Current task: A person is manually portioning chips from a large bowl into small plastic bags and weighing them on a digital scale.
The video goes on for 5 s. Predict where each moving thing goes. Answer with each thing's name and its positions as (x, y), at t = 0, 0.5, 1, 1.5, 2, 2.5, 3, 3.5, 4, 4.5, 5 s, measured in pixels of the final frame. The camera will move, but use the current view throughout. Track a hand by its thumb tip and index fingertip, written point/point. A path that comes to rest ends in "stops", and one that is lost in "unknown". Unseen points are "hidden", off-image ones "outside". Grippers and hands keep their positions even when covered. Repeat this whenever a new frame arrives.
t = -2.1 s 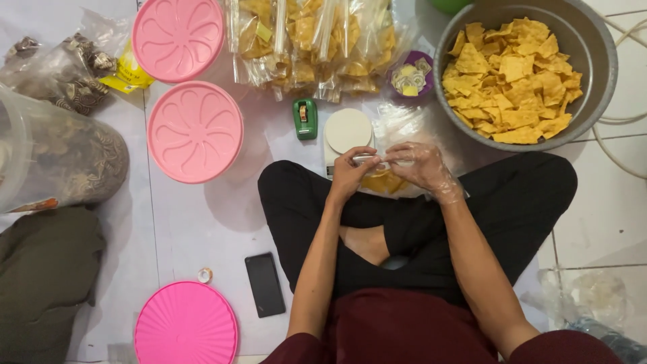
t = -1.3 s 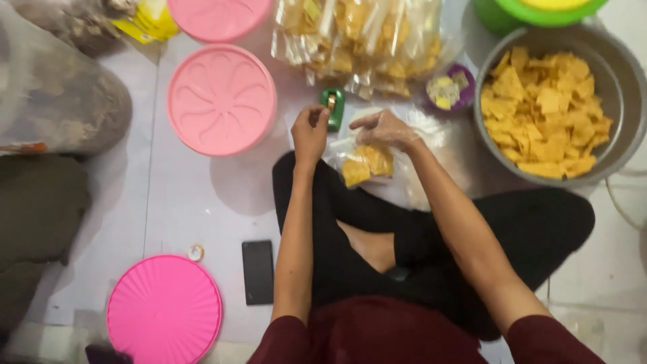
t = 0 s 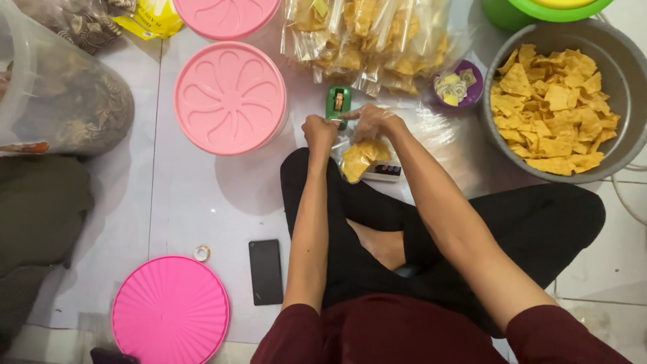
small clear plastic chip bag: (364, 158) (362, 157) (385, 160) (410, 168) (417, 172) (409, 191) (410, 192) stops
left hand: (336, 125)/(331, 127) (332, 131)/(328, 130) (358, 127)/(356, 125) (407, 155)/(404, 156) (417, 158)/(375, 141) (414, 174)/(401, 158) (407, 175)/(401, 156) (410, 171)/(406, 166) (402, 175)/(406, 168) (403, 174)/(405, 165) (405, 180)/(405, 165)
right hand: (352, 147)/(343, 122) (351, 148)/(343, 121) (386, 139)/(391, 127) (413, 156)/(414, 146) (416, 164)/(418, 151) (413, 176)/(413, 162) (408, 173)/(410, 159) (408, 178)/(409, 165) (407, 180)/(406, 170) (410, 177)/(406, 169) (416, 175)/(412, 167)

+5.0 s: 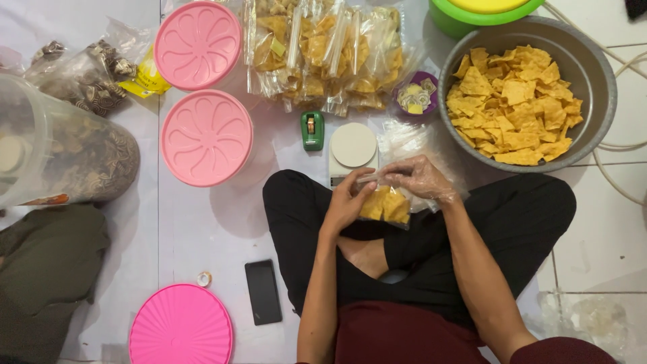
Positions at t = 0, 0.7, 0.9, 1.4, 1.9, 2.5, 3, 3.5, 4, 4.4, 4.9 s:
small clear plastic chip bag: (385, 201) (319, 102) (291, 36) (311, 32) stops
small clear plastic chip bag: hidden hidden hidden hidden (417, 165) (413, 171) (406, 168) (402, 167) (398, 174) (400, 180) (405, 188)
left hand: (374, 187)/(374, 174) (305, 111)/(285, 108) (287, 54)/(251, 54) (386, 148)/(382, 137) (417, 180)/(410, 166) (400, 171)/(408, 163) (388, 169)/(386, 154) (394, 157)/(392, 151) (391, 156)/(383, 152) (400, 169)/(394, 155) (387, 155)/(398, 174)
right hand: (386, 182)/(381, 175) (423, 134)/(423, 130) (416, 142)/(414, 137) (428, 144)/(427, 137) (418, 166)/(448, 138) (419, 146)/(444, 137) (421, 147)/(424, 141) (410, 152)/(411, 142) (394, 152)/(407, 129) (390, 154)/(391, 151) (393, 156)/(393, 158)

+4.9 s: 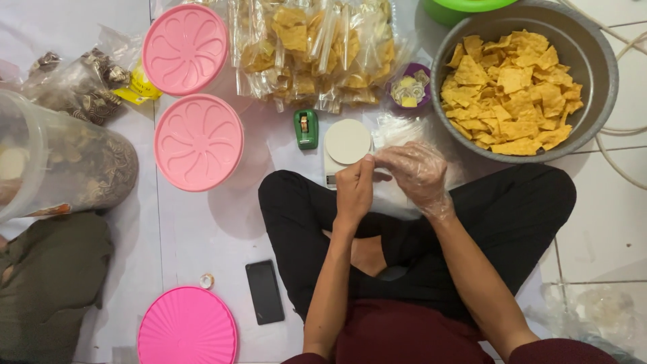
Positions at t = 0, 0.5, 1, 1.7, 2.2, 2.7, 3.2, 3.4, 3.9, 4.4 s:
small clear plastic chip bag: (389, 187) (384, 189) (412, 187) (417, 181) (409, 189) (403, 159) (419, 176) (420, 175) (420, 172) (442, 175)
left hand: (371, 154)/(384, 173) (350, 170)/(359, 164) (396, 185)/(393, 180) (392, 183)/(391, 177) (398, 180)/(392, 175) (405, 192)/(395, 183) (399, 182)/(396, 180) (411, 178)/(409, 179) (436, 189)/(436, 188) (453, 233)/(435, 210)
right hand: (375, 156)/(375, 158) (546, 214)/(551, 209) (627, 349)/(646, 349) (633, 339)/(637, 327) (517, 191)/(519, 181) (413, 185)/(406, 179) (429, 177)/(438, 168) (428, 182)/(428, 186) (438, 193)/(428, 168) (420, 166)/(441, 129)

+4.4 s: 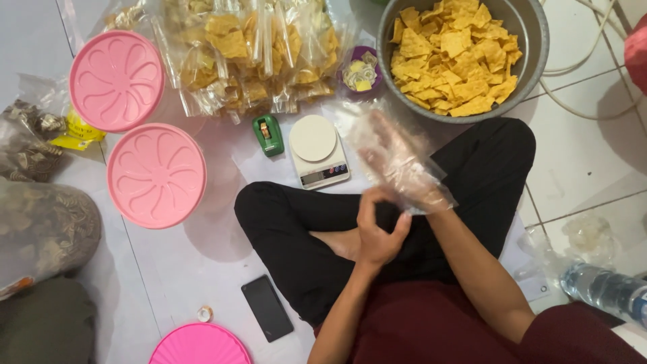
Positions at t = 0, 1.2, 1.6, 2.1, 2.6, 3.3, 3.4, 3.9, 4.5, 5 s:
small clear plastic chip bag: (389, 157) (287, 175) (286, 176) (291, 176) (295, 177) (297, 175) (298, 173) (304, 170) (305, 176) (309, 191)
yellow tortilla chip: hidden hidden (476, 87) (386, 165) (288, 170) (273, 163) (274, 161) (280, 158) (281, 165) (287, 197)
pinch of yellow tortilla chips: hidden hidden hidden hidden hidden hidden hidden (414, 48) (355, 177) (326, 201)
left hand: (411, 213)/(390, 194) (271, 181)/(274, 158) (270, 183)/(279, 159) (270, 180)/(281, 155) (282, 178)/(287, 154) (302, 182)/(289, 150) (304, 181)/(292, 148) (309, 180)/(296, 145) (315, 187)/(298, 150) (314, 204)/(319, 200)
right hand: (365, 152)/(378, 108) (471, 105)/(466, 86) (474, 100)/(474, 83) (396, 165)/(388, 150) (341, 196)/(333, 171) (423, 48)/(425, 27) (421, 47)/(421, 32) (415, 59)/(419, 41) (355, 189)/(360, 167) (338, 225)/(331, 196)

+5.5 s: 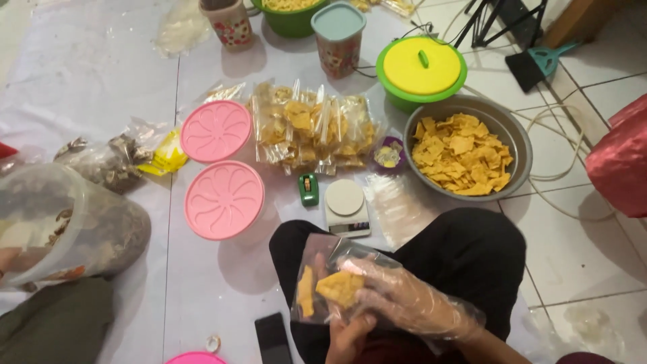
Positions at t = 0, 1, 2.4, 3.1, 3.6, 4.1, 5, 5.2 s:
small clear plastic chip bag: (334, 283) (372, 234) (361, 205) (345, 208) (345, 207) (343, 204) stops
pinch of yellow tortilla chips: (340, 287) (368, 238) (361, 221) (348, 220) (350, 219) (349, 216) (347, 213) (345, 212)
yellow tortilla chip: hidden hidden hidden hidden hidden hidden (386, 165) (369, 178)
left hand: (370, 331)/(330, 271) (356, 242)/(369, 230) (359, 214)/(356, 201) (348, 209)/(347, 201) (348, 207)/(347, 201) (346, 206)/(346, 198) (337, 201)/(336, 191) (331, 202)/(335, 191)
right hand: (360, 302)/(343, 272) (399, 251)/(385, 222) (360, 205)/(350, 186) (441, 141)/(442, 121) (402, 152)/(413, 127) (409, 146)/(407, 137) (396, 167)/(385, 167) (394, 173)/(370, 180)

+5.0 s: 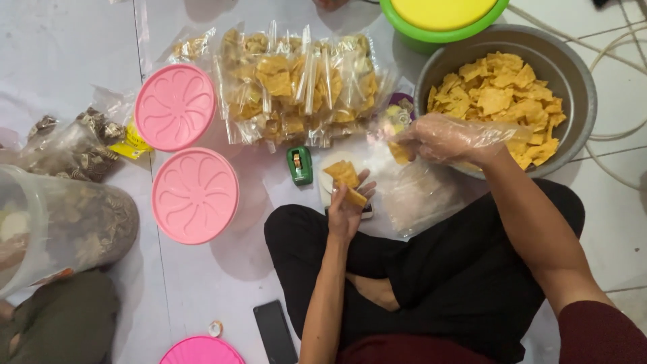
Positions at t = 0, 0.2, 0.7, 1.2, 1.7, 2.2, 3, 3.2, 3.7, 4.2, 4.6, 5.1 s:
small clear plastic chip bag: (349, 180) (350, 181) (363, 188) (359, 185) (358, 186) (358, 187) (357, 186) (355, 185) (360, 189) (359, 191) (361, 190) (366, 192)
yellow tortilla chip: (400, 151) (377, 166) (374, 195) hidden hidden hidden hidden hidden hidden hidden hidden hidden
small yellow tortilla chip: hidden hidden hidden hidden hidden hidden hidden hidden hidden (448, 84) (407, 153) (374, 183)
left hand: (343, 185)/(344, 167) (336, 184)/(343, 167) (349, 194)/(348, 167) (350, 194)/(349, 165) (348, 194)/(347, 167) (348, 193)/(347, 167) (348, 191)/(346, 166) (347, 192)/(345, 166) (352, 196)/(352, 169) stops
right hand: (414, 154)/(399, 152) (410, 160)/(379, 167) (385, 193)/(379, 196) (469, 102)/(463, 83) (460, 121)/(463, 113) (448, 114)/(458, 114) (446, 110)/(446, 111) (463, 107)/(465, 104) (452, 114)/(452, 107) (454, 92)/(452, 75) (415, 156)/(411, 148) (393, 174)/(377, 171)

